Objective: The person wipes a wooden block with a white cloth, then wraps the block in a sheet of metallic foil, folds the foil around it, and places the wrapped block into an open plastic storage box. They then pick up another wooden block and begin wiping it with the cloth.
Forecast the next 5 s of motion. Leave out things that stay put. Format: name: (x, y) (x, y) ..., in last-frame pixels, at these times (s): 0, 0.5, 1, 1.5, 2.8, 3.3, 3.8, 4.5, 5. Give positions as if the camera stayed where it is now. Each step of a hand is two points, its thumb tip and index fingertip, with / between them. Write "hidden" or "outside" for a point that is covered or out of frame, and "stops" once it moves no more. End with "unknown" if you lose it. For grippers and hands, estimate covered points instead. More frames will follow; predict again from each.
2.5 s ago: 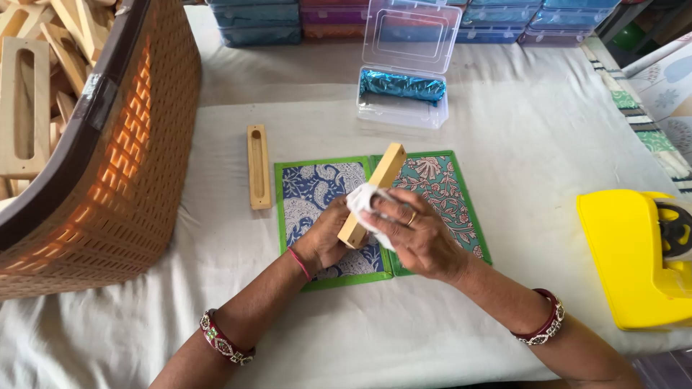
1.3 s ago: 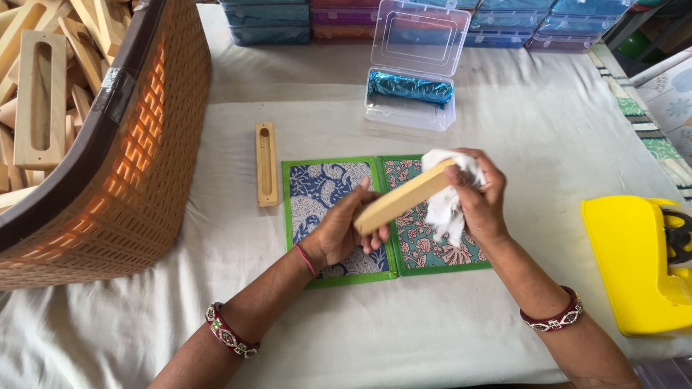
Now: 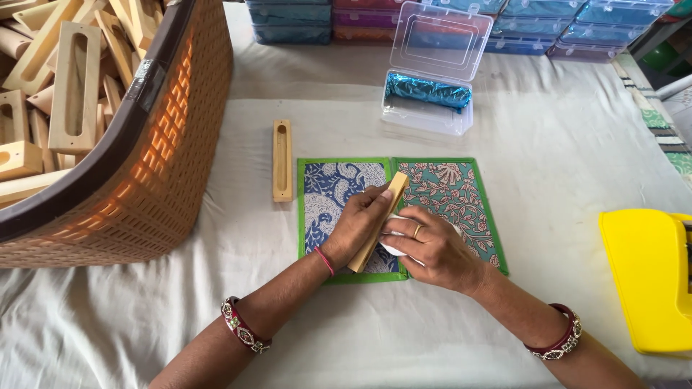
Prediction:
white cloth: (398, 236) (406, 240) (416, 217) (399, 236) (405, 206) (393, 220) (427, 201) (420, 205) (404, 209)
left hand: (388, 193)/(397, 204) (392, 195)/(399, 182) (393, 192)/(401, 185) (385, 186)/(398, 196) (375, 174)/(396, 167) (377, 177)/(398, 173) (391, 200)/(401, 204) (384, 192)/(393, 190) (370, 185)/(385, 191)
right hand: (400, 253)/(383, 239) (400, 246)/(391, 237) (410, 219)/(405, 210) (395, 245)/(386, 237) (413, 222)/(395, 206) (406, 236)/(387, 223) (423, 199)/(416, 171) (417, 199)/(415, 173) (403, 216)/(393, 195)

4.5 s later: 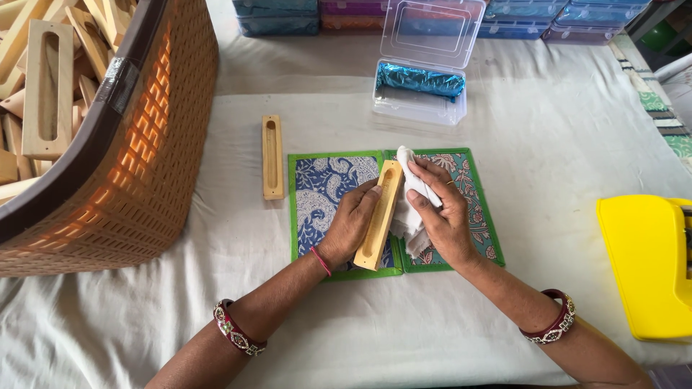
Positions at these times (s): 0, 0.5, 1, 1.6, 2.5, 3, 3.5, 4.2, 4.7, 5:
slotted wooden block: (378, 215) (369, 205) (361, 197) (359, 191) (363, 183) (379, 195) (380, 201) (375, 208) (381, 215) (386, 215)
white cloth: (414, 200) (398, 205) (367, 242) (374, 235) (365, 233) (375, 207) (423, 179) (405, 183) (407, 175) (398, 193)
left hand: (377, 187)/(387, 185) (363, 181)/(379, 187) (350, 175)/(364, 186) (351, 172)/(368, 178) (350, 167)/(366, 189) (352, 167)/(388, 183) (382, 186)/(393, 185) (365, 174)/(388, 193) (363, 174)/(387, 183) (370, 177)/(393, 200)
right hand: (411, 193)/(408, 167) (397, 211)/(387, 190) (374, 268)/(356, 267) (396, 258)/(370, 258) (390, 256)/(357, 256) (396, 236)/(366, 225) (427, 193)/(418, 162) (417, 203)/(395, 185) (426, 199)/(402, 186) (405, 220)/(383, 210)

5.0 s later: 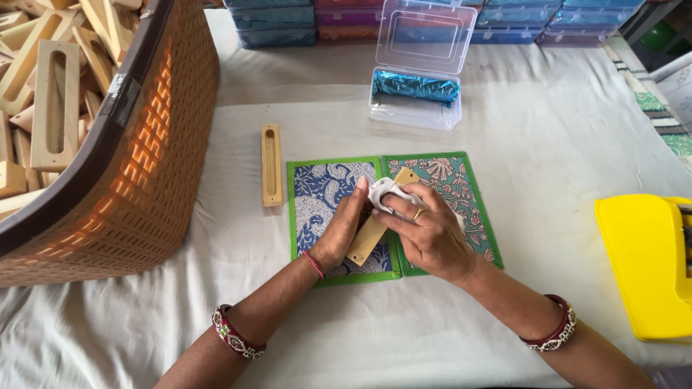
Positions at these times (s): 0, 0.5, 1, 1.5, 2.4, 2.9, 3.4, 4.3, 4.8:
slotted wooden block: (381, 218) (382, 221) (378, 220) (360, 200) (371, 216) (368, 212) (368, 211) (365, 221) (359, 202)
white cloth: (390, 196) (422, 203) (413, 192) (364, 253) (382, 235) (372, 249) (371, 248) (404, 195) (355, 250)
left hand: (362, 181)/(387, 203) (381, 202)/(386, 199) (385, 200)/(389, 185) (363, 183)/(372, 193) (374, 194)/(385, 201) (369, 191)/(377, 189) (370, 190)/(378, 189) (372, 190)/(382, 208) (353, 178)/(368, 178)
right hand: (398, 222)/(376, 214) (415, 193)/(413, 171) (409, 198)/(406, 172) (374, 278)/(357, 281) (398, 248)/(385, 252) (391, 257)/(374, 260) (392, 255)/(372, 258) (405, 204)/(396, 187) (382, 269)/(356, 272)

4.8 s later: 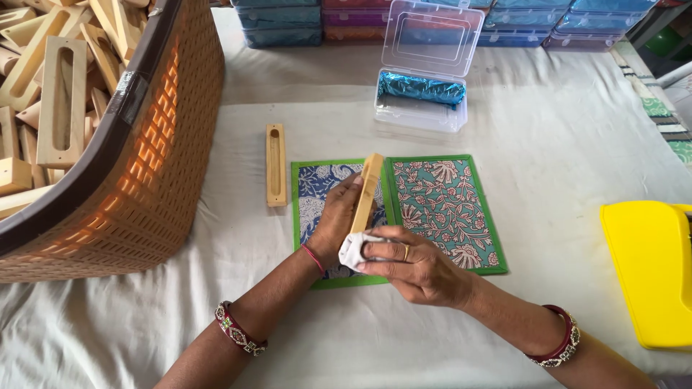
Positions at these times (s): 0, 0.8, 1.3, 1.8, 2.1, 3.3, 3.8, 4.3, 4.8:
slotted wooden block: (365, 201) (367, 214) (360, 205) (371, 226) (376, 196) (363, 210) stops
slotted wooden block: (276, 165) (276, 165) (276, 165) (276, 165) (276, 165) (282, 156) (360, 198) stops
white cloth: (360, 249) (388, 195) (369, 259) (404, 189) (478, 148) (537, 165) (536, 164) (536, 163) (541, 157)
left hand: (360, 177)/(375, 177) (364, 178)/(381, 208) (352, 171)/(365, 189) (371, 181)/(392, 203) (386, 203)/(385, 169) (283, 172)/(265, 129) (339, 209)/(359, 170) (333, 216)/(352, 183) (338, 218)/(347, 185)
right hand: (387, 268)/(361, 270) (399, 223)/(383, 207) (380, 282)/(369, 284) (416, 213)/(398, 204) (487, 172)/(474, 156) (533, 169)/(541, 150) (530, 169)/(536, 151) (530, 168)/(534, 151) (523, 163)/(542, 142)

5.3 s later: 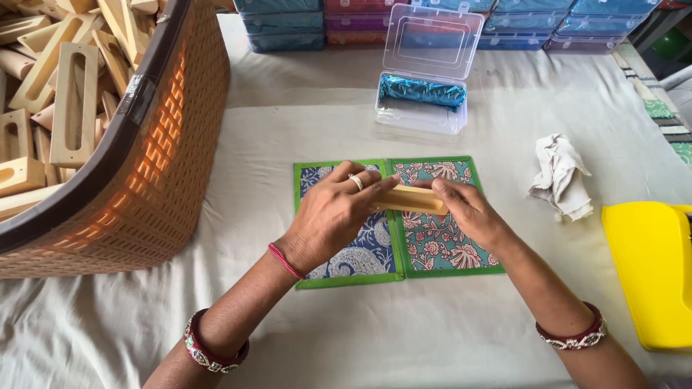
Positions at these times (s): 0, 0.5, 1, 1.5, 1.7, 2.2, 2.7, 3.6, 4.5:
slotted wooden block: (367, 207) (367, 207) (392, 205) (397, 209) (397, 209) (399, 210) (409, 195) (405, 194) (402, 193)
slotted wooden block: (402, 199) (393, 182) (396, 184) (396, 197) (396, 197) (398, 199) (409, 184) (406, 183) (404, 181)
left hand: (375, 207)/(395, 174) (326, 227)/(310, 170) (350, 216)/(348, 179) (350, 215)/(350, 181) (350, 215)/(349, 185) (350, 215)/(349, 188) (352, 215)/(350, 183) (356, 209)/(349, 180) (353, 209)/(349, 188)
right hand: (437, 184)/(417, 182) (422, 200)/(414, 175) (421, 200)/(416, 175) (421, 214)/(414, 186) (421, 219)/(412, 187) (422, 220)/(413, 188) (430, 205)/(425, 173) (431, 203)/(426, 168) (435, 203)/(433, 156)

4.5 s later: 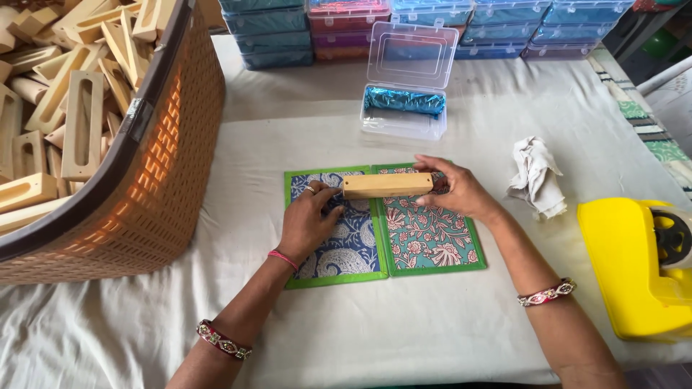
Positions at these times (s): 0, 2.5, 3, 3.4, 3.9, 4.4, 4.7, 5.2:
blue and silver foil sheet: hidden (123, 362) (123, 362) outside outside outside outside (149, 376)
left hand: (342, 209)/(338, 190) outside outside outside outside outside outside outside

